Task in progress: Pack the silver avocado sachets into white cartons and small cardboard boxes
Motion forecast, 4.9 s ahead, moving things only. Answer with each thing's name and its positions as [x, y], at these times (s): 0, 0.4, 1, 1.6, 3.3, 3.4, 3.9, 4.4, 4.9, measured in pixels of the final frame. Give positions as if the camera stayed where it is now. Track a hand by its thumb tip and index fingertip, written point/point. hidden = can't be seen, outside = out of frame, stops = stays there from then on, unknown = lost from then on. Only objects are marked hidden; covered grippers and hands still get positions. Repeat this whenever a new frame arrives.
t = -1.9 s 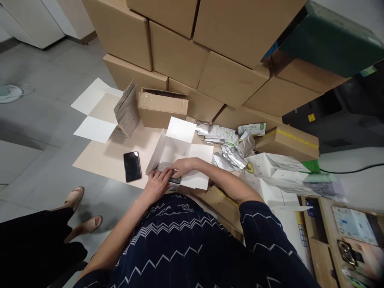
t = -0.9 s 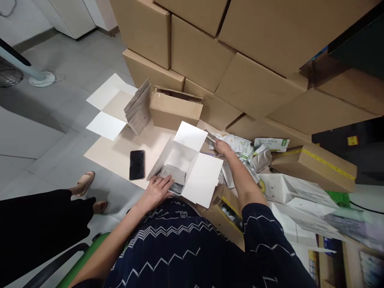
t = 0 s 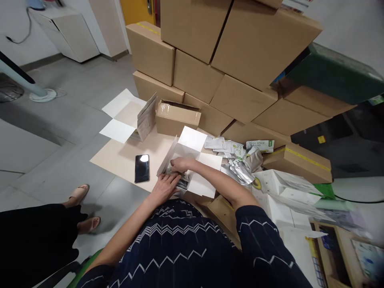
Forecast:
silver avocado sachet: [214, 143] [214, 143] [213, 143] [214, 144] [181, 164] [180, 161] hidden hidden hidden
silver avocado sachet: hidden hidden hidden hidden [223, 143] [223, 143] [223, 143] [222, 140] [196, 148]
left hand: [177, 188]/[180, 177] [178, 189]/[180, 176] [179, 189]/[181, 176] [179, 190]/[180, 177] [179, 171]/[182, 161] [179, 170]/[183, 161] [178, 173]/[183, 171] [175, 175]/[185, 171] [177, 175]/[183, 173]

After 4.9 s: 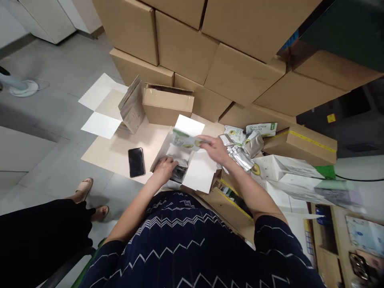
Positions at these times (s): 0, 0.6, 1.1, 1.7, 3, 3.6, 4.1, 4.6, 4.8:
silver avocado sachet: [186, 141] [177, 157] [179, 156] [179, 156] hidden hidden hidden hidden hidden
silver avocado sachet: hidden [225, 140] [225, 140] [220, 140] [227, 123] [178, 151] stops
left hand: [171, 168]/[177, 165] [175, 167]/[176, 162] [181, 170]/[179, 157] [177, 168]/[179, 160] [179, 170]/[178, 163] [178, 169]/[180, 160] [172, 167]/[179, 151] [174, 164]/[180, 152] [175, 164]/[180, 151]
right hand: [201, 143]/[193, 139] [186, 158]/[181, 159] [189, 143]/[185, 145] [221, 138]/[218, 136] [246, 132]/[241, 126] [185, 153]/[182, 153] [179, 150]/[180, 154] [181, 155]/[180, 156] [184, 155]/[181, 158]

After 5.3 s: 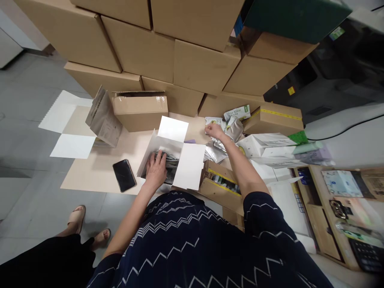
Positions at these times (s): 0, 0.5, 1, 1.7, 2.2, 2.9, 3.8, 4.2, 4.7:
silver avocado sachet: [214, 124] [214, 124] [213, 115] [163, 148] [167, 153] stops
green and silver spouted sachet: hidden hidden hidden hidden [216, 129] [216, 129] [216, 128] [216, 128] [202, 134]
right hand: [204, 129]/[206, 132] [209, 140]/[209, 137] [222, 114]/[218, 108] [171, 142]/[159, 142] [171, 153]/[165, 155] [215, 132]/[217, 127] [213, 132]/[216, 129] [216, 132]/[216, 131] unknown

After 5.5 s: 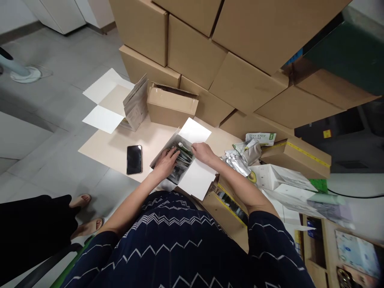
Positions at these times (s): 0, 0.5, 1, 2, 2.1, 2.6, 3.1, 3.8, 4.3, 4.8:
left hand: [175, 162]/[179, 152] [175, 162]/[180, 152] [176, 161]/[180, 151] [155, 169]/[166, 162] [150, 172]/[163, 165] [142, 175]/[157, 168] [157, 168]/[154, 161] [162, 164]/[159, 151] [158, 159]/[160, 148] [176, 185]/[174, 167]
right hand: [193, 149]/[192, 151] [184, 145]/[183, 144] [186, 146]/[185, 147] [204, 140]/[206, 138] [204, 140]/[205, 138] [191, 164]/[188, 158] [205, 159]/[194, 158] [212, 150]/[203, 143] [187, 153]/[191, 138] [190, 158]/[187, 138]

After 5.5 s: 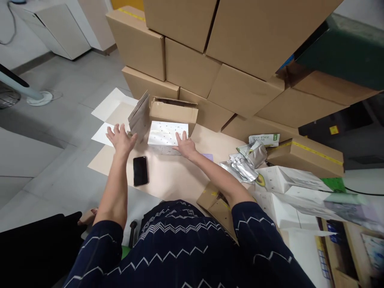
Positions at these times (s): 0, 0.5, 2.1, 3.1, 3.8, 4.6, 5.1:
white dotted carton: [125, 117] [110, 118] [184, 180] [183, 179] [186, 172] stops
silver avocado sachet: [244, 166] [244, 166] [241, 168] [179, 196] [179, 190] hidden hidden
left hand: [137, 135]/[126, 127] [111, 137]/[110, 146] [185, 207]/[197, 198] [175, 196]/[178, 183] [181, 206]/[178, 193] [185, 200]/[183, 198] [186, 203]/[182, 196]
right hand: [171, 149]/[176, 134] [170, 145]/[176, 131] [241, 168]/[241, 165] [179, 194]/[175, 192] [201, 161]/[204, 150] [230, 161]/[237, 161] [235, 169]/[236, 165]

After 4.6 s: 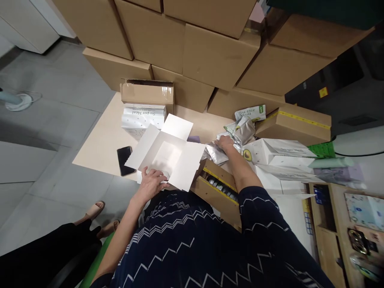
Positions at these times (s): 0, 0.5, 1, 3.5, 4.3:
silver avocado sachet: [227, 142] [225, 143] [221, 128] [161, 175] hidden
silver avocado sachet: hidden hidden [229, 149] [193, 123] [161, 169]
left hand: [168, 183]/[166, 181] [168, 185]/[165, 179] [168, 185]/[165, 179] [167, 182]/[167, 171] [163, 176]/[164, 165]
right hand: [215, 141]/[223, 139] [220, 148]/[221, 143] [234, 125]/[230, 121] [191, 143]/[192, 139] [166, 169]/[168, 171]

